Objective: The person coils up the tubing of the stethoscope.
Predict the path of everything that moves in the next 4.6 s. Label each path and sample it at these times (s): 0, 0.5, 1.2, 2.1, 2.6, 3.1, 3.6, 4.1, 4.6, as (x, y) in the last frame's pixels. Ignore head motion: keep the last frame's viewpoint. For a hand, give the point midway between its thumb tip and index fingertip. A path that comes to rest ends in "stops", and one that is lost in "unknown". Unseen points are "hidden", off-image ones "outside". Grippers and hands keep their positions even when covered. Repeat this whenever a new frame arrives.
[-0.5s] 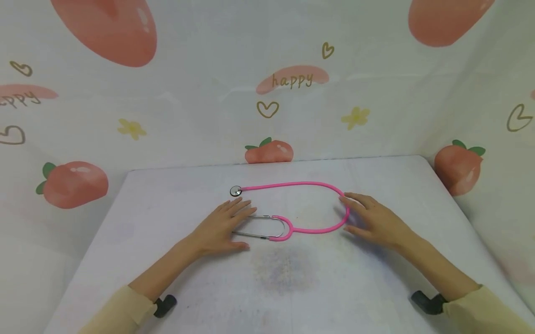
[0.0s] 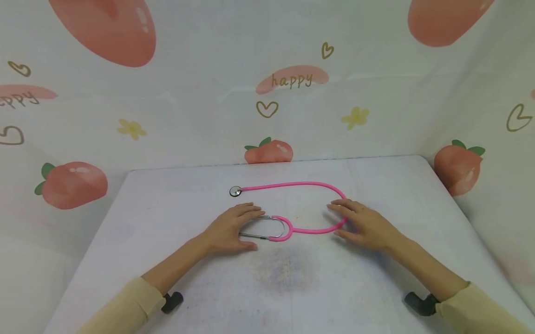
pink stethoscope: (292, 223) (292, 223) (290, 221) (285, 199) (291, 200) (298, 203) (298, 203) (295, 201) (292, 205)
left hand: (258, 232) (257, 230) (253, 227) (247, 207) (249, 207) (255, 207) (264, 208) (270, 206) (275, 209)
right hand: (332, 223) (328, 231) (330, 229) (332, 204) (327, 188) (316, 177) (306, 177) (290, 181) (282, 189)

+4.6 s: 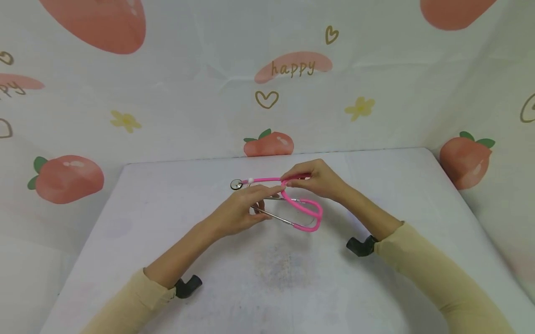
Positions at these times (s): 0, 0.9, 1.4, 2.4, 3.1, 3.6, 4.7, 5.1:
pink stethoscope: (293, 200) (286, 196) (284, 186) (284, 189) (272, 174) (274, 180) (274, 191) (277, 195)
left hand: (275, 205) (263, 208) (258, 202) (260, 195) (244, 180) (248, 181) (255, 189) (260, 195)
right hand: (283, 184) (298, 172) (311, 164) (305, 183) (306, 184) (303, 196) (296, 208) (296, 201)

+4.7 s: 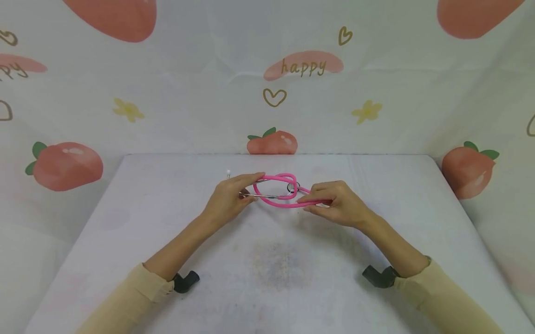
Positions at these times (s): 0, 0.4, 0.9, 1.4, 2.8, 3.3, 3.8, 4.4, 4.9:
pink stethoscope: (278, 191) (280, 195) (283, 197) (286, 198) (291, 205) (290, 206) (290, 208) (279, 191) (282, 192)
left hand: (258, 188) (263, 194) (264, 198) (269, 203) (278, 210) (279, 211) (280, 213) (264, 198) (268, 197)
right hand: (300, 209) (300, 202) (298, 194) (298, 178) (289, 165) (285, 171) (283, 176) (295, 170) (296, 183)

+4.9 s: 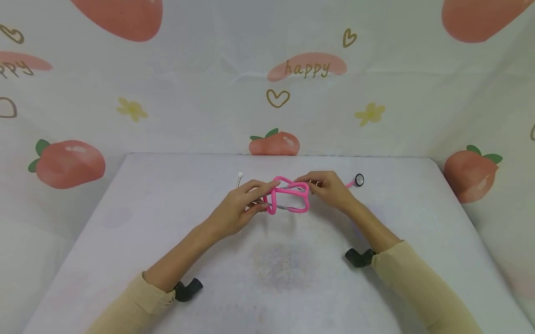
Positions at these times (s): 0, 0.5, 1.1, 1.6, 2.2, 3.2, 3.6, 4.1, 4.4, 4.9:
pink stethoscope: (284, 193) (280, 184) (274, 177) (275, 180) (276, 181) (279, 185) (280, 186) stops
left hand: (270, 198) (265, 191) (259, 184) (261, 184) (263, 184) (264, 185) (267, 188) (267, 187) (268, 190) (268, 194)
right hand: (298, 184) (300, 188) (305, 191) (303, 203) (301, 213) (295, 212) (294, 213) (290, 213) (291, 211) (294, 203)

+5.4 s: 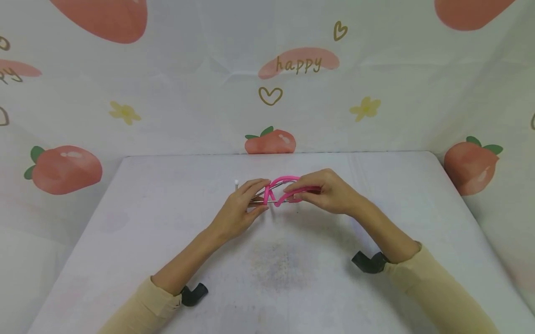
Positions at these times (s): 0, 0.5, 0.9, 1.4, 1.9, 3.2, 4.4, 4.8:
pink stethoscope: (278, 191) (284, 197) (284, 198) (286, 199) (285, 197) (272, 175) (263, 163) (263, 163)
left hand: (267, 198) (271, 203) (272, 207) (275, 212) (274, 210) (259, 187) (250, 170) (251, 171)
right hand: (288, 197) (289, 187) (286, 181) (287, 177) (286, 177) (291, 184) (285, 187) (282, 192)

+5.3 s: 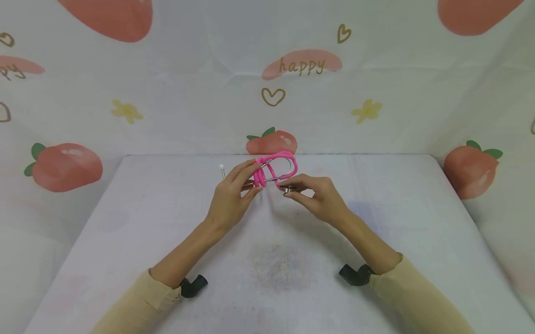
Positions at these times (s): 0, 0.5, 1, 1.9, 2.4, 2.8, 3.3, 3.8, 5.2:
pink stethoscope: (271, 171) (275, 174) (275, 174) (279, 177) (280, 180) (279, 182) (278, 182) (278, 181) (277, 186)
right hand: (281, 193) (287, 182) (295, 167) (293, 172) (291, 174) (289, 175) (290, 176) (292, 174) (299, 185)

